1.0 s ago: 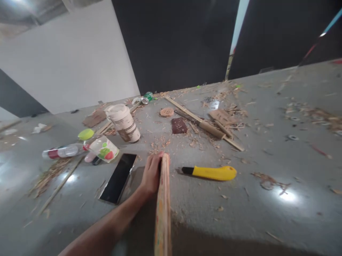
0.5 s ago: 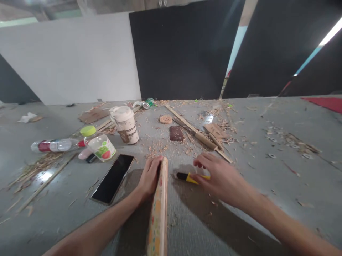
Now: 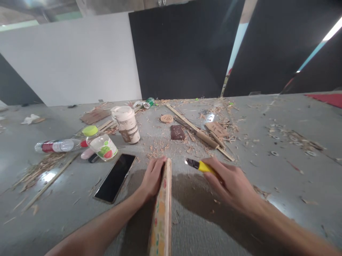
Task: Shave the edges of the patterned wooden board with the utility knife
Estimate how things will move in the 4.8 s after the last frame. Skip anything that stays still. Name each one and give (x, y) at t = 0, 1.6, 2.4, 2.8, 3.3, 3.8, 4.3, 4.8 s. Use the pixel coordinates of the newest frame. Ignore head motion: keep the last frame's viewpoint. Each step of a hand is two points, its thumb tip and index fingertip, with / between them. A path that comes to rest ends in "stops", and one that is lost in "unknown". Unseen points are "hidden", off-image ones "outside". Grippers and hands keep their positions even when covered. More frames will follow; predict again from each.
patterned wooden board: (162, 211) hidden (169, 216) (170, 214) (168, 217) stops
yellow utility knife: (207, 169) (207, 184) (203, 174) (203, 170) (209, 174) (204, 181) (232, 145) (207, 189)
right hand: (204, 173)/(200, 169) (202, 190)/(204, 183) (201, 179)/(206, 176) (204, 167)/(210, 168) (205, 179)/(206, 179) (199, 185)/(205, 186) (225, 147)/(233, 154) (201, 195)/(209, 192)

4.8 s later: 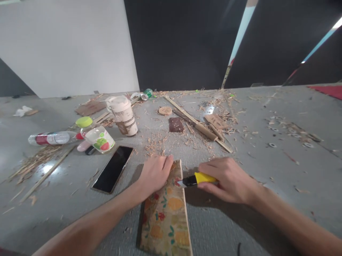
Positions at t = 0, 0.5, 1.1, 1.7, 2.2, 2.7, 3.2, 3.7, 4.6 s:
patterned wooden board: (166, 207) (167, 201) (162, 207) (163, 208) (162, 210) (161, 212) (166, 203) (165, 193) (162, 206)
yellow utility knife: (204, 179) (204, 169) (208, 173) (206, 170) (211, 173) (205, 173) (203, 161) (200, 159) (201, 186)
left hand: (169, 160)/(168, 165) (167, 153)/(165, 164) (168, 156)/(164, 170) (169, 156)/(163, 174) (170, 160)/(164, 176) (171, 160)/(165, 176) (165, 150)/(162, 165) (162, 145)/(157, 163) (165, 150)/(160, 164)
right hand: (197, 186)/(206, 183) (197, 175)/(206, 172) (202, 179)/(209, 176) (199, 177)/(207, 172) (209, 175)/(213, 171) (199, 179)/(206, 176) (196, 164)/(209, 164) (190, 163)/(204, 162) (195, 197)/(202, 189)

